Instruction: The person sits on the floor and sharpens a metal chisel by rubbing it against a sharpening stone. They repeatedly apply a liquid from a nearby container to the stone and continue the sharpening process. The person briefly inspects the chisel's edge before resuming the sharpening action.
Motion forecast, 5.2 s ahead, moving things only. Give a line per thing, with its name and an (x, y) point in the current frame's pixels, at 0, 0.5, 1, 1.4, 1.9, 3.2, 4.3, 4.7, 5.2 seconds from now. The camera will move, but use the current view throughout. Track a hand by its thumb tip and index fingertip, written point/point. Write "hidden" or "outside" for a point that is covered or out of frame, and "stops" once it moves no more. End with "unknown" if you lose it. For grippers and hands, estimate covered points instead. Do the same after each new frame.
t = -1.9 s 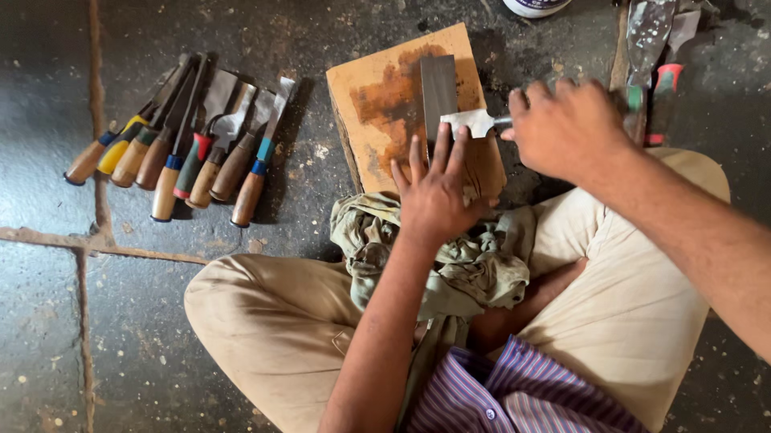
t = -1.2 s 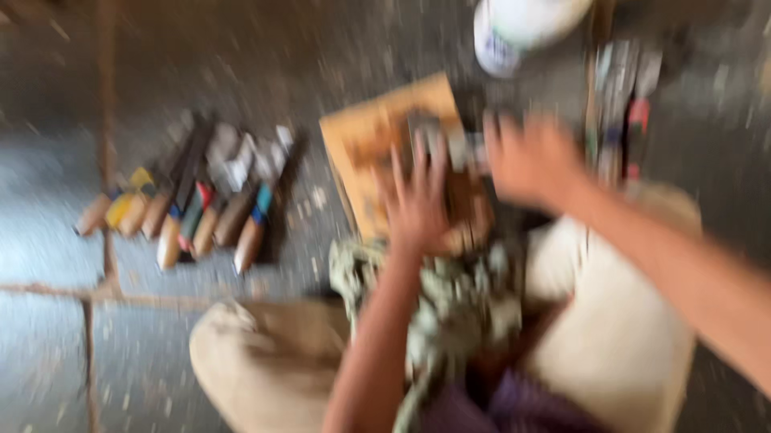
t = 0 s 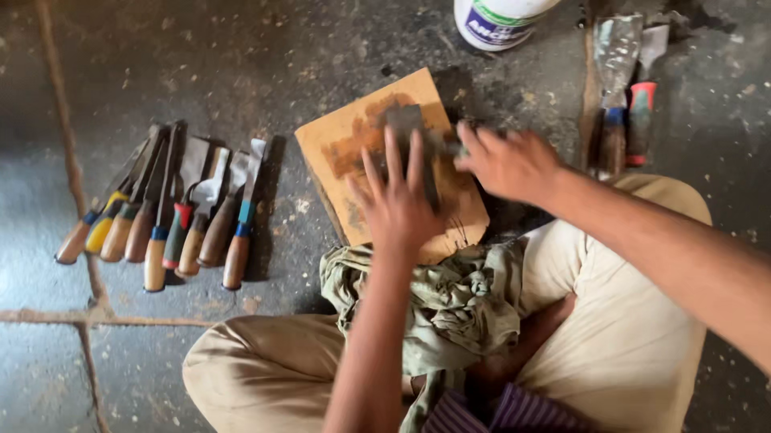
wide chisel with green handle: (452, 144) (442, 131) (442, 116) (449, 112) (451, 81) (451, 100) (459, 164) (460, 206) (466, 192)
left hand: (462, 202)/(417, 131) (462, 174)/(405, 108) (447, 166)/(405, 101) (447, 161)/(412, 90) (467, 150)/(416, 72) (446, 147)/(411, 59) (462, 185)/(425, 120) (445, 203)/(428, 143) (466, 246)/(439, 163)
right hand: (467, 172)/(468, 131) (452, 149)/(451, 133) (456, 135)/(465, 98) (461, 140)/(470, 97) (464, 113)/(477, 70) (475, 116)/(473, 78) (480, 156)/(479, 118) (485, 186)/(474, 154) (508, 203)/(486, 174)

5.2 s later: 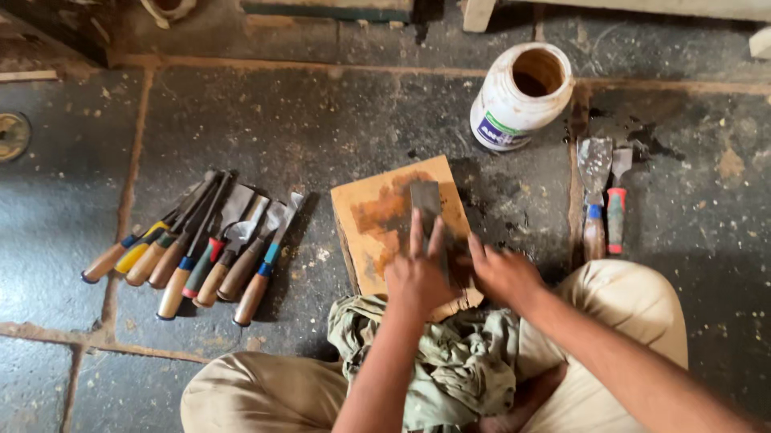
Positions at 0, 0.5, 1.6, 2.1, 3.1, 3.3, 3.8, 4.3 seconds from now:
wide chisel with green handle: (458, 249) (460, 242) (460, 244) (459, 249) (447, 182) (451, 224) (445, 241) (493, 210)
grey rectangular sharpening stone: (430, 232) (430, 232) (430, 232) (430, 232) (430, 232) (430, 232) (430, 232) (421, 263)
left hand: (458, 293)/(438, 219) (455, 289)/(431, 211) (463, 294)/(435, 219) (461, 297)/(435, 220) (460, 176)/(431, 134) (452, 220)/(429, 183) (448, 230)/(425, 189) (431, 334)/(400, 266)
right hand: (493, 264)/(474, 237) (469, 261)/(478, 230) (472, 261)/(478, 230) (477, 266)/(478, 233) (455, 199)/(464, 184) (466, 243)/(471, 213) (458, 245)/(459, 237) (493, 214)/(499, 229)

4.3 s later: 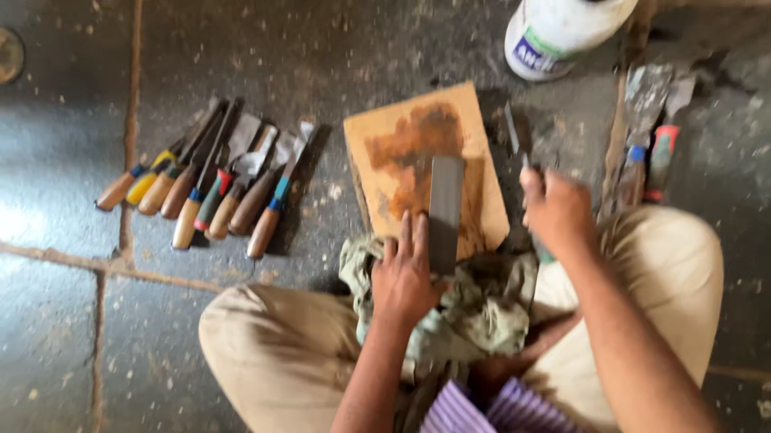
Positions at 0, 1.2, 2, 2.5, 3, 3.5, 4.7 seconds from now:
wide chisel with green handle: (525, 162) (494, 155) (475, 195) (485, 204) (485, 197) (479, 196) (476, 212)
grey rectangular sharpening stone: (445, 214) (457, 165) stops
left hand: (445, 287)/(418, 216) (484, 184)/(459, 127) (469, 240)/(443, 176) (486, 257)/(458, 185) (476, 252)/(452, 184) (469, 254)/(446, 181) (472, 268)/(447, 197)
right hand: (525, 167)/(529, 184) (493, 175)/(509, 152) (481, 209)/(493, 176) (496, 225)/(503, 191) (493, 223)/(502, 189) (487, 219)/(494, 184) (490, 229)/(487, 200)

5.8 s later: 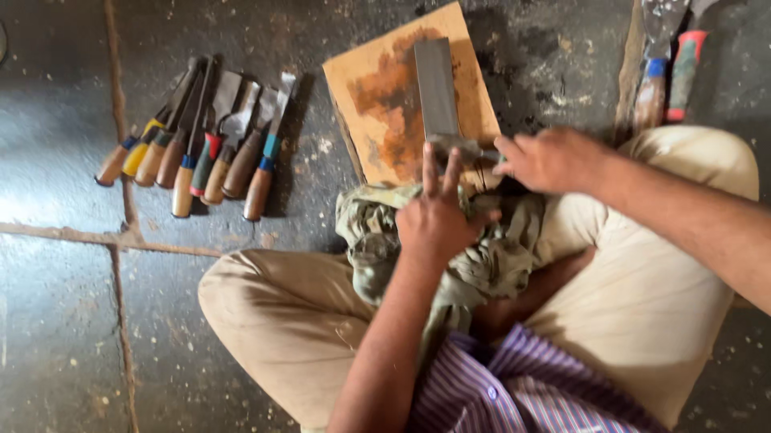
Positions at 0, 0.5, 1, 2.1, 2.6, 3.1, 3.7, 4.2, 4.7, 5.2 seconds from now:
wide chisel with green handle: (485, 154) (493, 121) (490, 127) (489, 134) (488, 101) (482, 63) (476, 74) (475, 75) (479, 101) (489, 109)
left hand: (498, 214)/(453, 143) (472, 219)/(453, 158) (446, 200)/(421, 146) (485, 197)/(440, 119) (483, 161)/(439, 77) (480, 127)/(438, 43) (481, 126)/(436, 44) (483, 130)/(436, 54) (484, 150)/(439, 77) (494, 168)/(448, 84)
right hand: (501, 176)/(501, 140) (513, 138)/(516, 107) (536, 109)/(525, 104) (536, 148)/(533, 134) (537, 121)/(539, 99) (534, 88)/(534, 66) (529, 93)/(529, 80) (527, 97)/(525, 80) (528, 112)/(527, 103) (539, 115)/(540, 101)

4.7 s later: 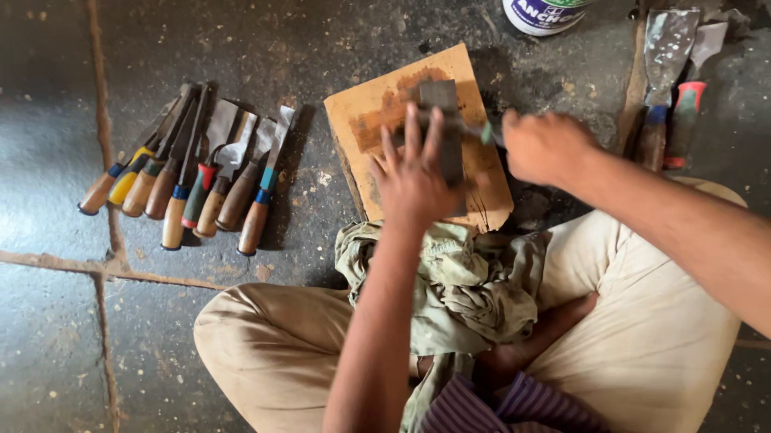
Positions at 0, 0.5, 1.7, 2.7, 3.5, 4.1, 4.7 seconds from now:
wide chisel with green handle: (477, 131) (488, 140) (493, 139) (486, 108) (492, 160) (475, 120) (474, 101)
left hand: (484, 185)/(436, 108) (494, 205)/(446, 119) (491, 199)/(450, 116) (495, 135)/(452, 63) (488, 230)/(443, 150) (480, 175)/(427, 106) (487, 133)/(434, 64)
right hand: (527, 141)/(525, 131) (538, 146)/(539, 131) (541, 152)/(538, 119) (533, 141)/(532, 112) (545, 164)/(543, 150) (525, 136)/(524, 122) (513, 122)/(518, 101)

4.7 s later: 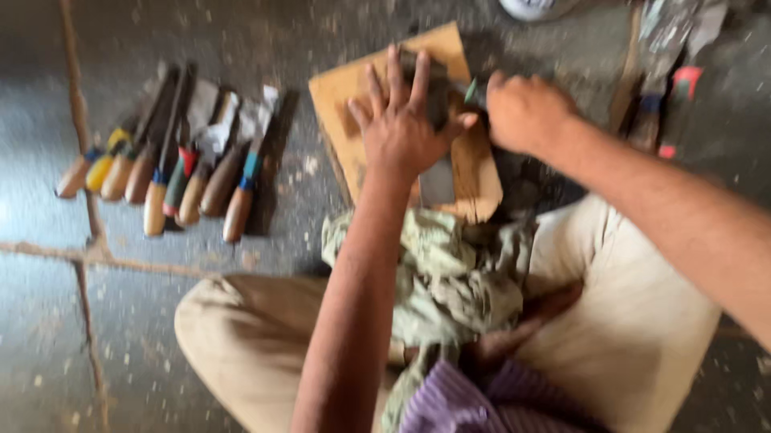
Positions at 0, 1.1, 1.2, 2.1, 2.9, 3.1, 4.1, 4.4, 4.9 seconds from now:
wide chisel with green handle: (463, 91) (464, 86) (480, 140) (475, 102) (466, 84) (483, 190) (494, 167) (505, 157) (509, 149)
left hand: (475, 125)/(421, 53) (476, 126)/(420, 47) (473, 201)/(437, 117) (490, 150)/(432, 66) (478, 134)/(424, 55) (487, 245)/(441, 161) (486, 248)/(447, 175) (487, 244)/(455, 176) (482, 221)/(467, 158)
right hand: (503, 113)/(508, 91) (515, 112)/(513, 94) (530, 152)/(529, 136) (520, 128)/(522, 109) (516, 117)/(514, 95) (528, 188)/(521, 155) (544, 168)/(544, 155) (552, 155)/(545, 140) (539, 172)/(536, 134)

